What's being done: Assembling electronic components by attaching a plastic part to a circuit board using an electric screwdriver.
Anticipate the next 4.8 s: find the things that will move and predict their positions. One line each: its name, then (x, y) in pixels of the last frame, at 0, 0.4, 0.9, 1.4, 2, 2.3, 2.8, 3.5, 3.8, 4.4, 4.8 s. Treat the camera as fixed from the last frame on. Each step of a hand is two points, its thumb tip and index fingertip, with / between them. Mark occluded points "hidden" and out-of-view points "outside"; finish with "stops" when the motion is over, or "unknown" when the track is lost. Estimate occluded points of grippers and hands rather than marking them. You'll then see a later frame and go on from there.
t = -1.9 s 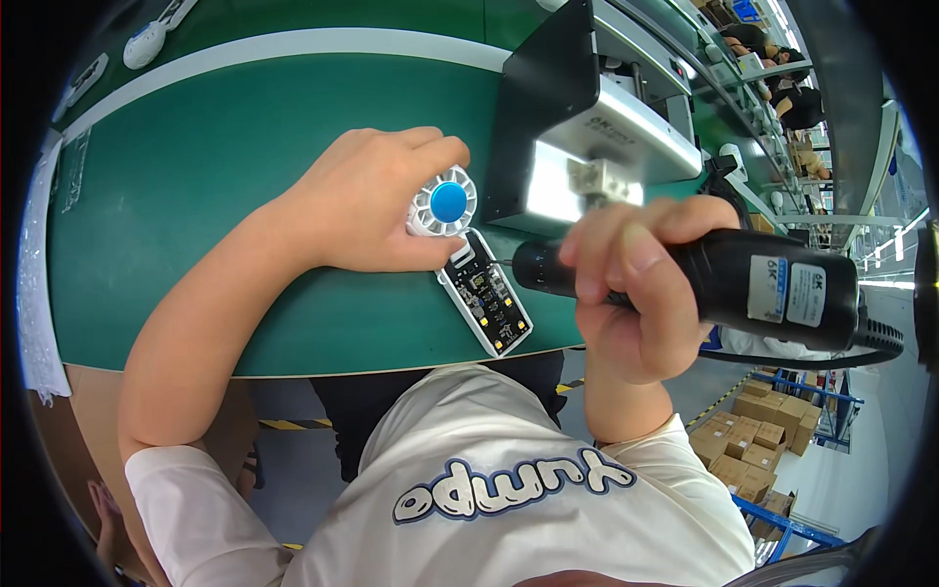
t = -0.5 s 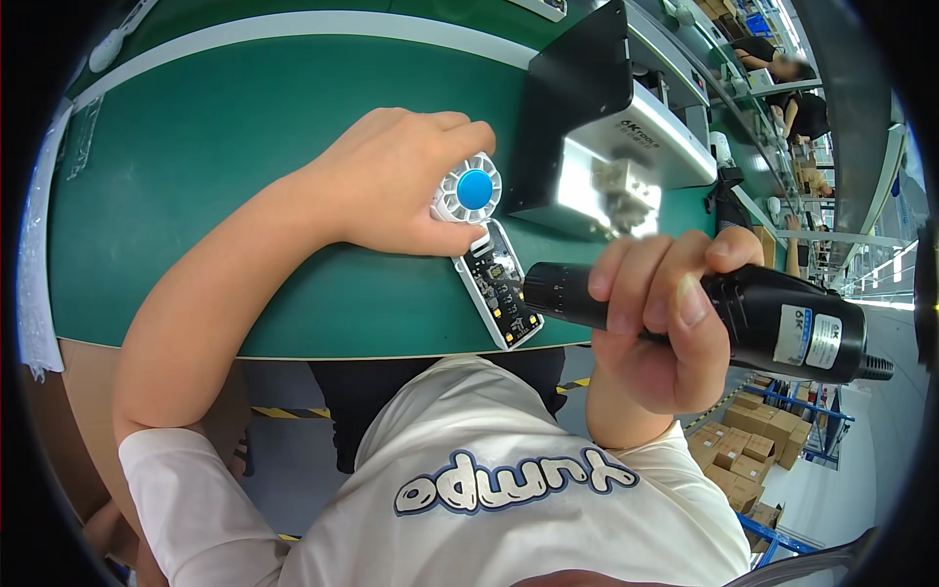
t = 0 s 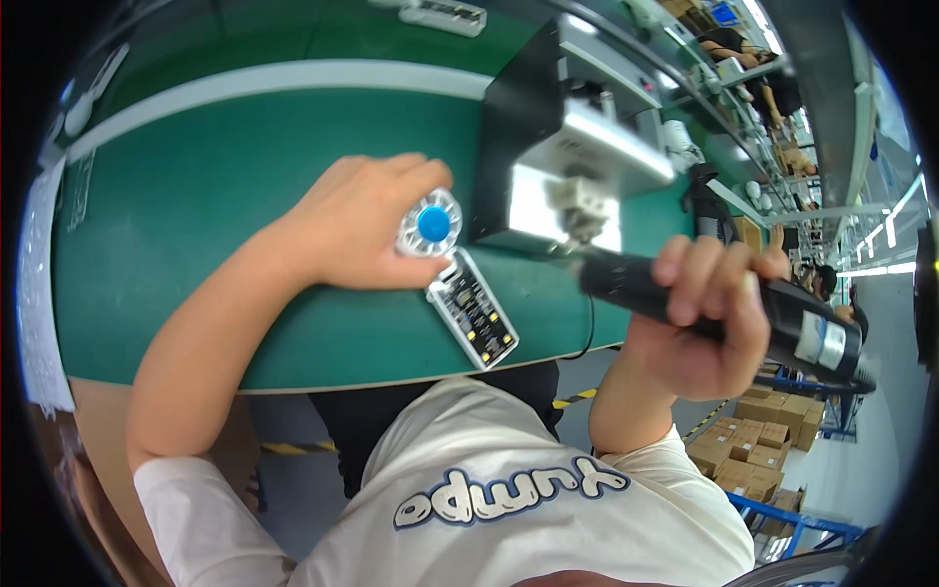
black electric screwdriver: (726, 308) (780, 318) (693, 314) (661, 282) (657, 261) (656, 266) (655, 285) (661, 273) (672, 277) (789, 295) (747, 266)
white and blue handheld fan with exposed circuit board: (456, 277) (453, 281) (453, 278) (454, 278) (453, 279) (452, 278) (452, 277) (452, 278) (452, 277) (434, 268) (381, 218)
left hand: (431, 259)/(437, 195) (429, 264)/(432, 198) (428, 262)/(432, 194) (429, 263)/(437, 195) (430, 262)/(435, 197) (430, 261)/(435, 196) (427, 261)/(435, 195) (428, 262)/(435, 197) (429, 260)/(437, 194) (409, 248)/(414, 175) (347, 212)/(323, 153)
right hand: (753, 289)/(773, 242) (819, 352)/(836, 291) (784, 371)/(734, 208) (762, 350)/(686, 172) (763, 328)/(653, 179) (761, 339)/(645, 177) (752, 346)/(644, 157) (762, 343)/(640, 193) (781, 345)/(681, 192) (814, 280)/(811, 262) (809, 285)/(800, 276)

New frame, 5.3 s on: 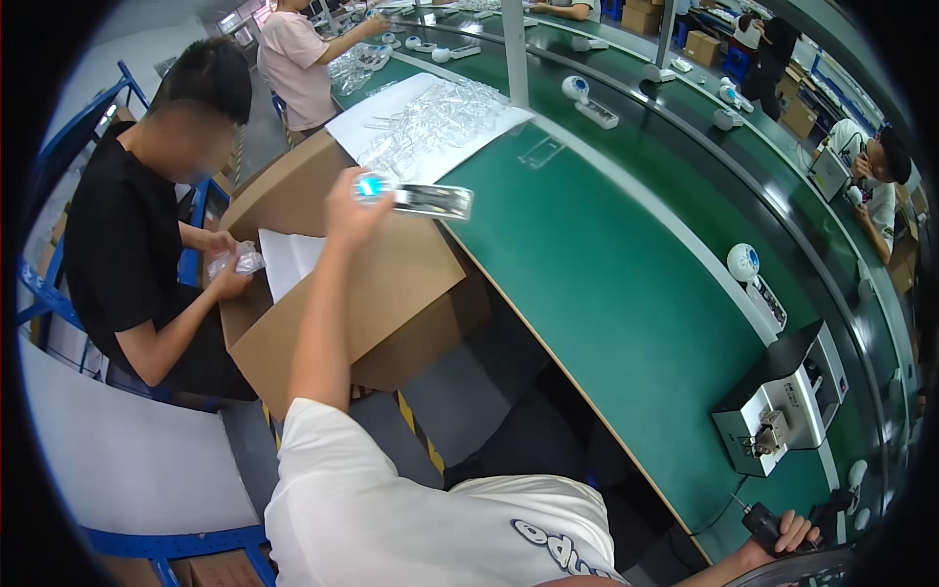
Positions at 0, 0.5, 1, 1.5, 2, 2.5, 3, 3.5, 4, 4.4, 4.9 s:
black electric screwdriver: (772, 533) (746, 518) (725, 505) (731, 502) (728, 508) (722, 510) (724, 508) (730, 504) (732, 494) (737, 491) (728, 506)
white and blue handheld fan with exposed circuit board: (411, 198) (326, 235) (317, 231) (318, 234) (323, 230) (326, 236) (325, 231) (322, 234) (315, 243) (314, 239) (335, 237)
left hand: (391, 194)/(370, 175) (310, 238)/(287, 247) (306, 232)/(285, 248) (313, 230)/(292, 249) (314, 228)/(290, 247) (306, 235)/(289, 256) (311, 231)/(290, 251) (313, 229)/(291, 246) (319, 227)/(297, 243) (320, 222)/(301, 237) (318, 233)/(293, 248)
right hand: (805, 551)/(806, 538) (785, 537)/(779, 517) (766, 514)/(752, 503) (773, 506)/(758, 499) (766, 510)/(753, 504) (757, 513)/(747, 504) (762, 507)/(751, 500) (767, 502)/(754, 498) (774, 496)/(758, 493) (778, 491)/(762, 490) (766, 503)/(753, 499)

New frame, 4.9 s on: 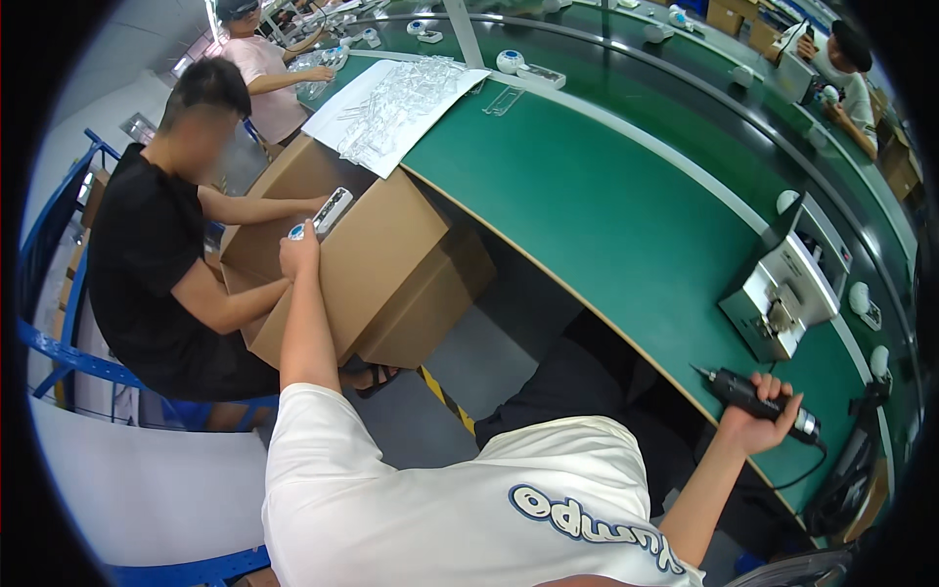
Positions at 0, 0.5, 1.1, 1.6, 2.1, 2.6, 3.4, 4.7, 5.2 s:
black electric screwdriver: (760, 402) (760, 405) (761, 404) (756, 408) (760, 409) (760, 398) (838, 359) stops
white and blue handheld fan with exposed circuit board: (323, 217) (307, 225) (306, 221) (276, 194) (139, 202) stops
left hand: (309, 222)/(289, 244) (298, 232)/(281, 250) (295, 237)/(289, 250) (286, 221)/(276, 245) (596, 168)/(590, 169) (719, 259)/(711, 243) (699, 193)/(705, 183) (701, 200)/(690, 190) (707, 227)/(694, 218)
right hand: (799, 392)/(784, 390) (792, 406)/(779, 394) (789, 407)/(774, 393) (795, 398)/(779, 390) (789, 407)/(777, 395) (784, 408)/(771, 389) (885, 339)/(875, 347) (871, 341)/(861, 345) (862, 345)/(853, 348)

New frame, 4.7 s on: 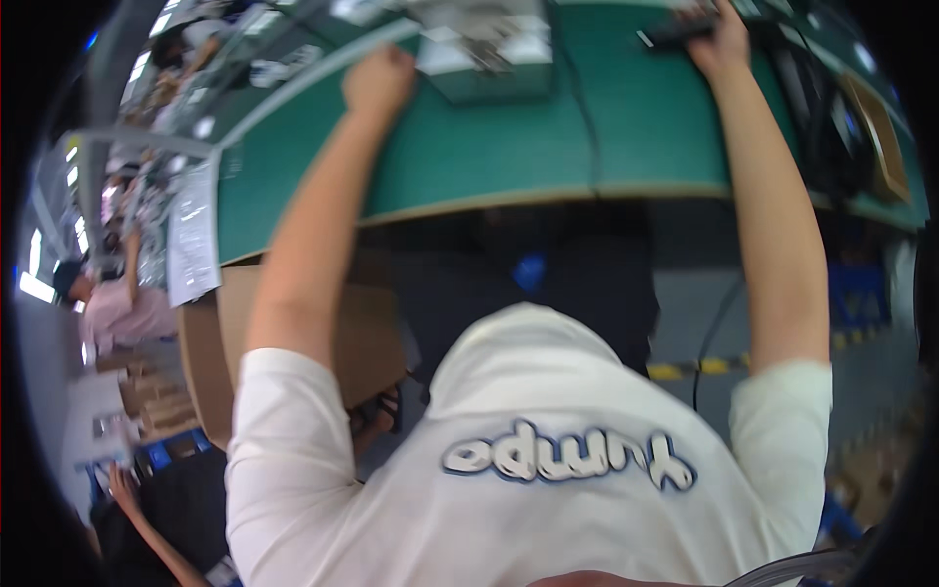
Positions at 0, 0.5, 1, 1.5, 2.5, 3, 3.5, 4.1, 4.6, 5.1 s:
black electric screwdriver: (697, 28) (688, 33) (699, 32) (700, 30) (693, 14) (663, 11) (671, 7) (683, 25) (697, 20) (699, 19)
left hand: (398, 58)/(387, 61) (410, 71)/(394, 78) (406, 79)/(391, 85) (435, 55)/(419, 68) (432, 67)/(422, 64) (416, 82)/(408, 72) (417, 85)/(420, 68) (439, 70)/(430, 62) (443, 71)/(431, 62) (404, 38)/(390, 57)
right hand: outside outside/(689, 8) (701, 1)/(692, 8) outside/(693, 9) outside/(688, 0) outside outside outside/(683, 2) outside/(692, 5) outside/(695, 6)

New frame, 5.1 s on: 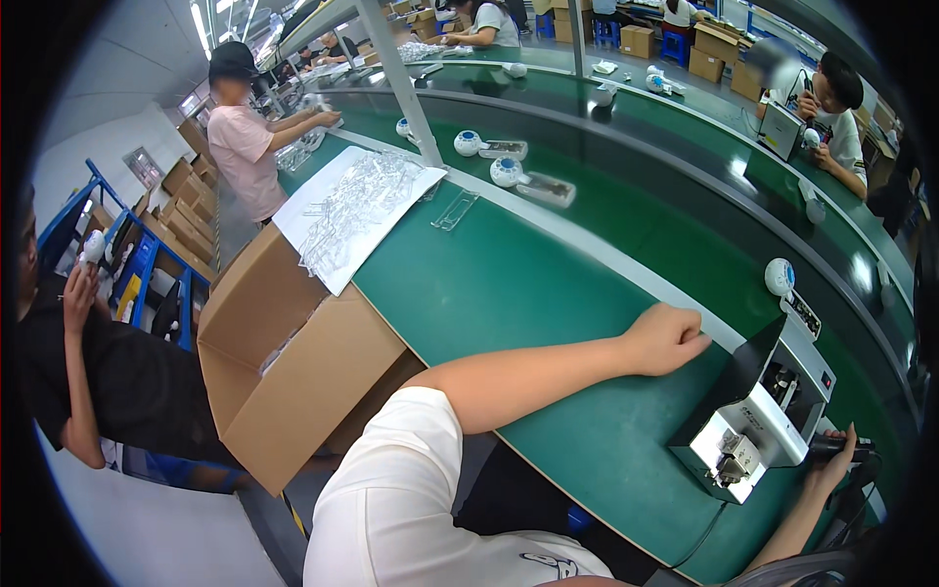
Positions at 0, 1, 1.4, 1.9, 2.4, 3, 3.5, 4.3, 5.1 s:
black electric screwdriver: (836, 446) (829, 452) (832, 452) (836, 449) (835, 443) (823, 438) (824, 442) (824, 448) (799, 540)
white and blue handheld fan with exposed circuit board: (88, 257) (88, 257) (88, 257) (88, 257) (88, 257) (496, 292) (497, 337) (687, 417) (664, 442)
left hand: (704, 339)/(683, 341) (710, 352)/(679, 359) (704, 384)/(674, 378) (706, 389)/(680, 382) (706, 382)/(683, 374) (483, 289)/(471, 239) (496, 319)/(470, 257) (609, 318)/(620, 275) (661, 422)/(673, 381)
right hand: (852, 427)/(844, 434) (850, 428)/(841, 438) (850, 429)/(840, 438) (852, 427)/(844, 436) (853, 424)/(844, 433) (847, 416)/(837, 424) (848, 419)/(837, 427) (847, 426)/(838, 432) (807, 527)/(834, 500)

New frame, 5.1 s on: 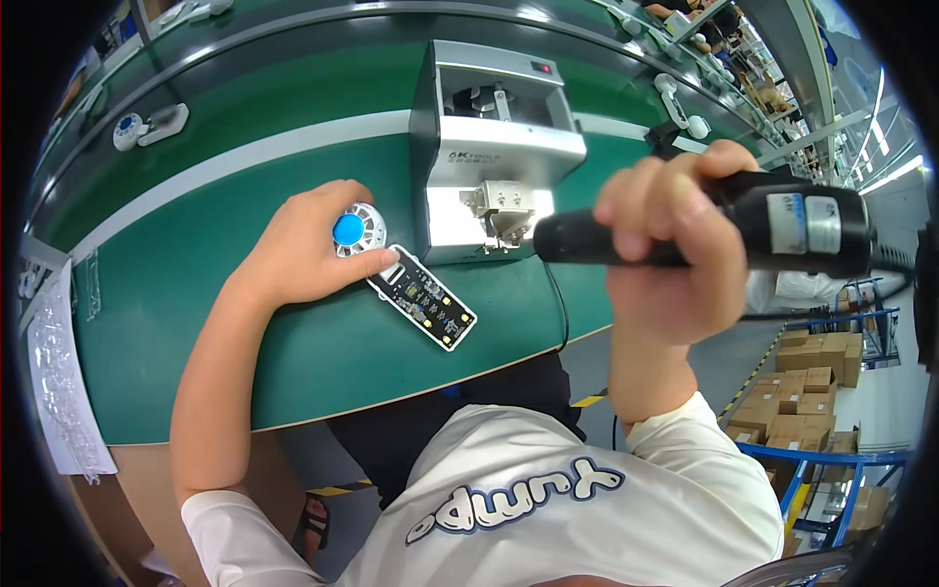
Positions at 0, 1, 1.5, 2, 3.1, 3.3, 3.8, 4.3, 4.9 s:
black electric screwdriver: (704, 230) (562, 254) (585, 214) (575, 190) (670, 249) (660, 268) (544, 287) (538, 288) (705, 255)
right hand: (700, 209)/(705, 156) (531, 240)/(540, 171) (608, 213)/(533, 119) (713, 215)/(522, 103) (783, 362)/(706, 154) (795, 348)/(679, 159) (722, 344)/(550, 152) (715, 371)/(547, 171) (804, 374)/(758, 176)

